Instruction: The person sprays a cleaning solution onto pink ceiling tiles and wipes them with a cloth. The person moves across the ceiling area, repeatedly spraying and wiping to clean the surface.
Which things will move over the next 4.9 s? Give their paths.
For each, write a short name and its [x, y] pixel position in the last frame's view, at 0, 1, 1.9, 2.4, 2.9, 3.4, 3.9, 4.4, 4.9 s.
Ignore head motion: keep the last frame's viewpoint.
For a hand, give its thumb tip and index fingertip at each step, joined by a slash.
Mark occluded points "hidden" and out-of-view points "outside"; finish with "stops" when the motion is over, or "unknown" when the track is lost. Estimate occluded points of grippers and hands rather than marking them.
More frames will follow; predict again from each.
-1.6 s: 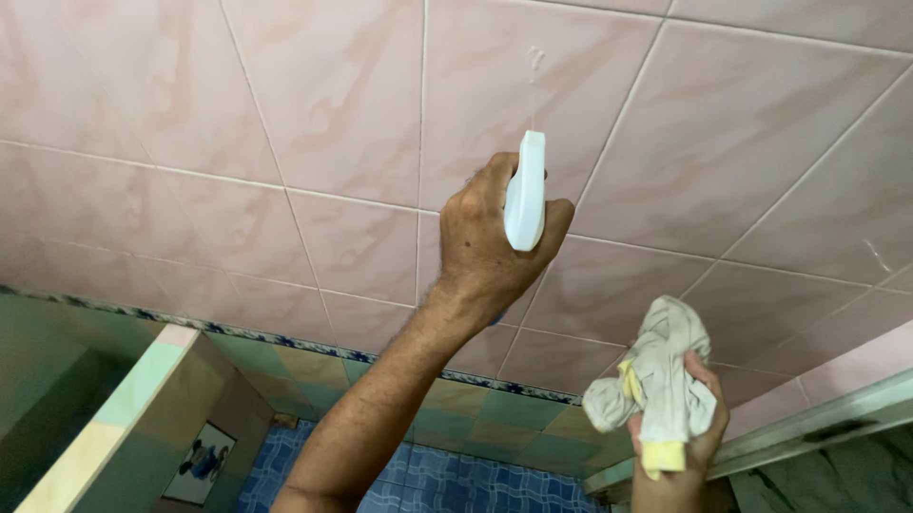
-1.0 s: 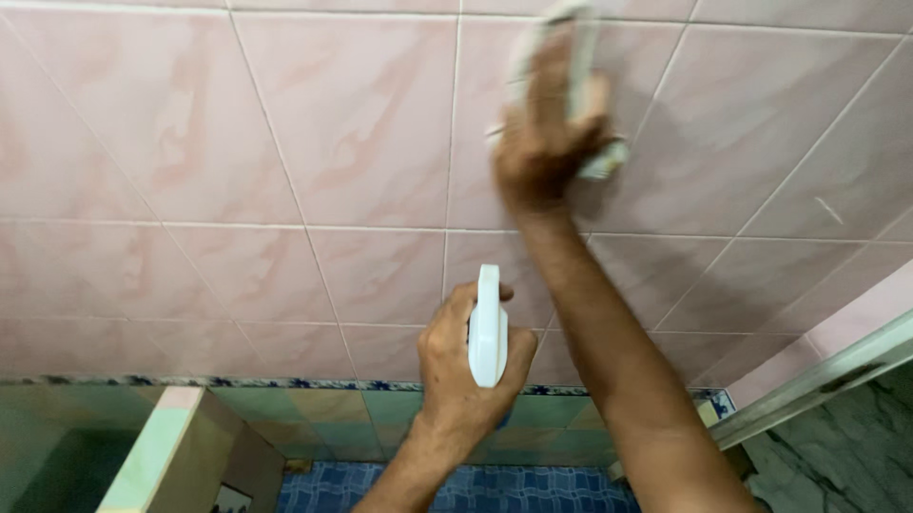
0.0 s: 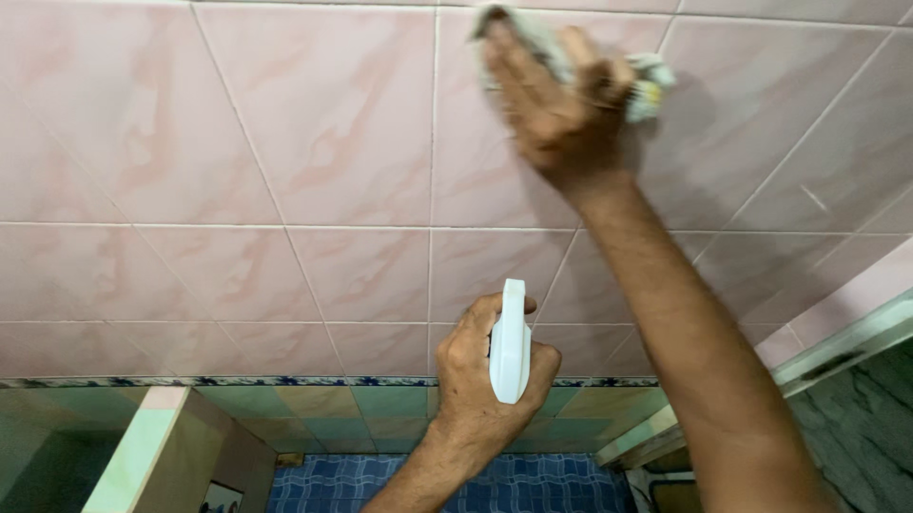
blue spray bottle with white trigger head: [509, 359] [576, 352] [512, 370] [492, 365] [496, 367] [493, 360] [489, 362] stops
off-white cloth with yellow patch: [559, 64] [697, 67] [576, 248] [675, 80] [589, 212] [581, 179] [599, 140] [550, 220] [582, 102]
left hand: [538, 345]/[523, 304] [601, 335]/[583, 298] [538, 357]/[523, 324] [519, 353]/[510, 322] [522, 355]/[511, 324] [520, 346]/[510, 313] [515, 347]/[503, 315] stops
right hand: [522, 85]/[507, 47] [631, 78]/[636, 34] [545, 241]/[558, 222] [614, 74]/[644, 31] [554, 203]/[567, 179] [543, 177]/[556, 144] [561, 136]/[567, 101] [509, 219]/[520, 188] [536, 106]/[537, 67]

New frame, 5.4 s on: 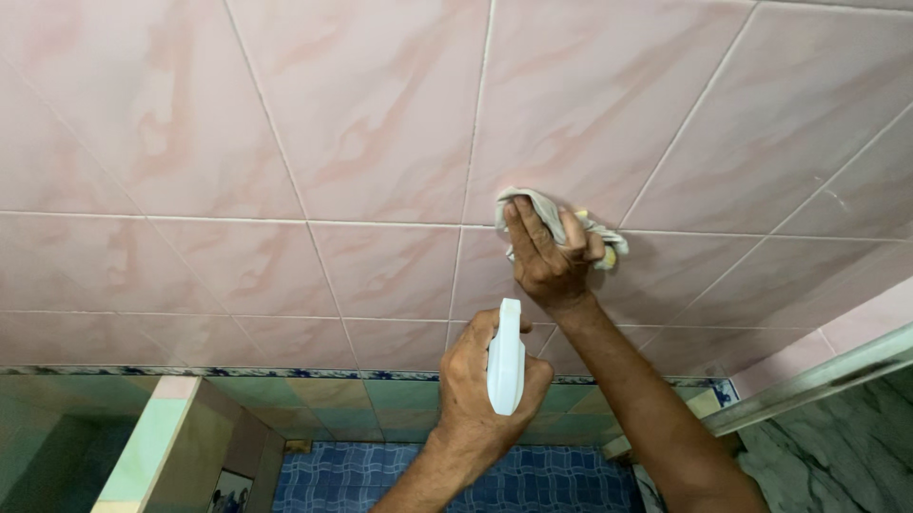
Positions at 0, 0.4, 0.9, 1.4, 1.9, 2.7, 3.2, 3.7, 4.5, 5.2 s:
blue spray bottle with white trigger head: [505, 375] [501, 355] [494, 367] [489, 363] [481, 368] [464, 339] [467, 347] [464, 348] [494, 360] [508, 356]
off-white cloth with yellow patch: [556, 228] [608, 65] [528, 236] [570, 60] [510, 234] [513, 201] [543, 121] [503, 214] [635, 246] [616, 247]
left hand: [537, 360]/[522, 323] [531, 340]/[515, 307] [523, 355]/[509, 319] [517, 349]/[503, 315] [510, 351]/[494, 318] [491, 325]/[475, 293] [492, 333]/[480, 303] [490, 335]/[477, 302] [522, 347]/[511, 317] [535, 342]/[525, 313]
right hand: [520, 224]/[514, 200] [569, 83]/[552, 33] [491, 233]/[477, 212] [529, 61]/[497, 14] [478, 225]/[465, 204] [470, 194]/[473, 168] [497, 115]/[492, 81] [463, 202]/[464, 183] [614, 224]/[619, 206] [579, 231]/[581, 216]

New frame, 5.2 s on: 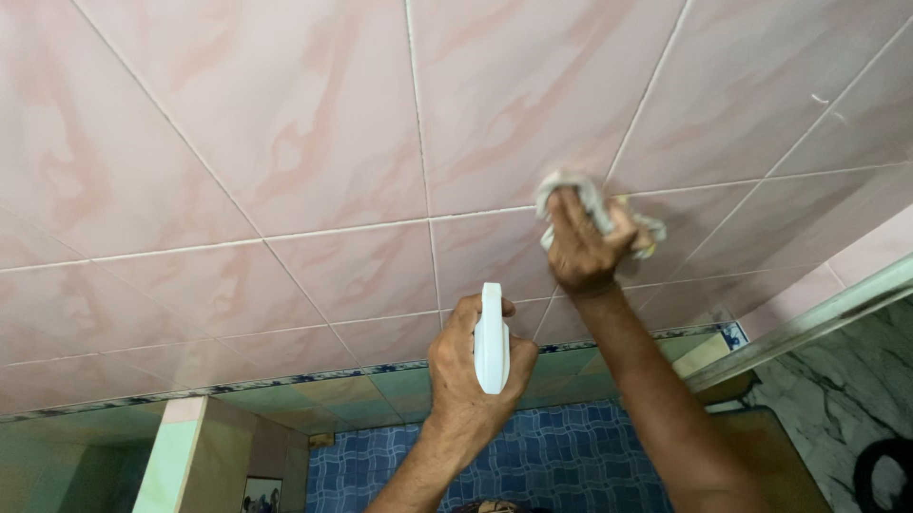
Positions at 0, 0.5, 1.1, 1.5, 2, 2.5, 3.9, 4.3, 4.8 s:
blue spray bottle with white trigger head: [491, 355] [500, 348] [491, 358] [485, 359] [479, 364] [470, 364] [451, 363] [452, 362] [483, 360]
off-white cloth with yellow patch: [598, 215] [689, 5] [581, 168] outside [531, 189] outside [515, 209] [605, 16] [570, 229]
left hand: [518, 336]/[504, 306] [528, 334]/[511, 299] [520, 343]/[501, 311] [515, 341]/[497, 308] [506, 350]/[488, 317] [497, 348]/[478, 314] [478, 345]/[460, 313] [479, 343]/[463, 311] [518, 342]/[493, 305]
right hand: [556, 203]/[556, 185] outside [526, 174]/[514, 161] outside [475, 211]/[464, 196] [477, 2]/outside [471, 212]/[461, 194] [555, 12]/outside [535, 228]/[529, 212]

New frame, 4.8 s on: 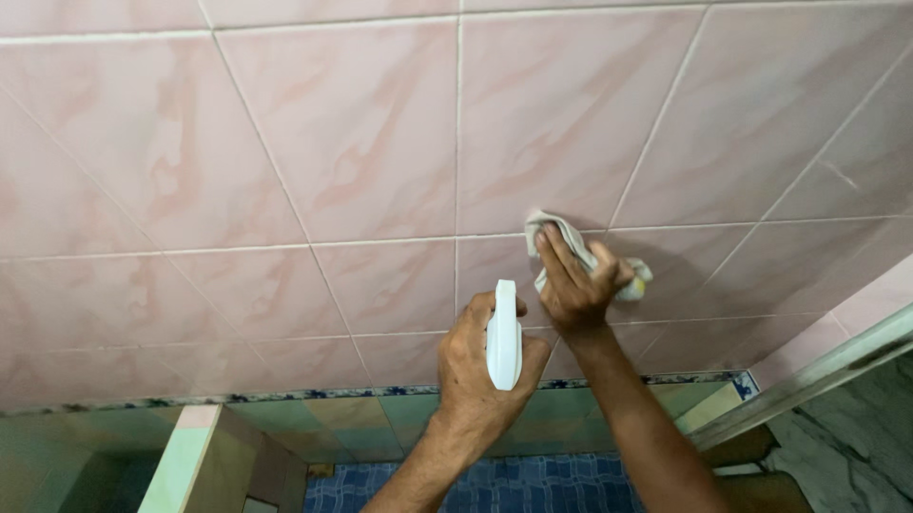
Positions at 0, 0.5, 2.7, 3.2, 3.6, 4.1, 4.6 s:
blue spray bottle with white trigger head: [504, 352] [544, 218] [664, 73] [747, 41] [806, 21] [770, 7] [744, 10]
off-white cloth with yellow patch: [582, 254] [665, 179] hidden outside outside outside outside
left hand: [534, 338]/[514, 305] [591, 184]/[562, 155] outside outside outside outside outside
right hand: [551, 252]/[546, 237] [639, 192]/[651, 161] unknown

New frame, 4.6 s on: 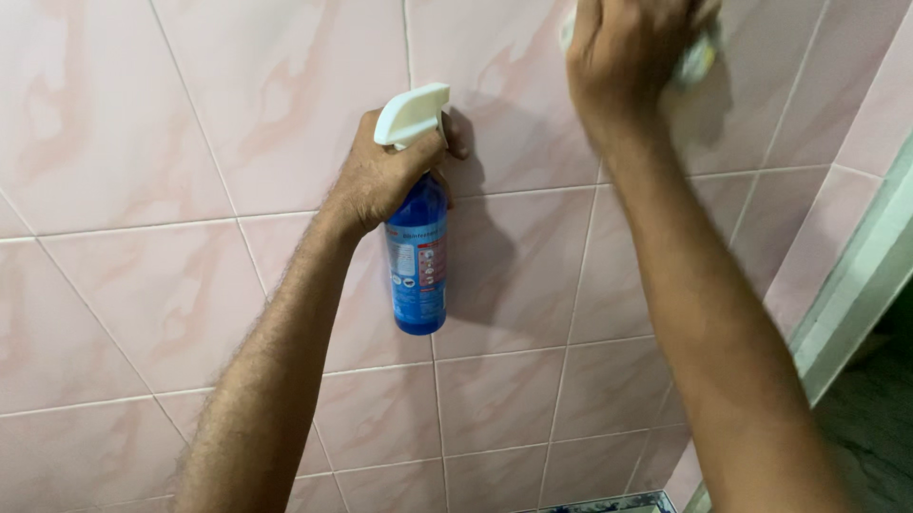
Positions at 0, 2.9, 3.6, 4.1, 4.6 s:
blue spray bottle with white trigger head: [417, 218] [376, 233] [367, 239] [369, 237] [359, 241]
off-white cloth with yellow patch: [685, 50] [531, 79] [512, 116] [498, 142] [514, 102]
left hand: [437, 140]/[451, 141] [382, 157]/[429, 141] [377, 165]/[419, 150] [379, 164]/[420, 140] [368, 178]/[415, 161]
right hand: outside [475, 68]/[472, 33] unknown

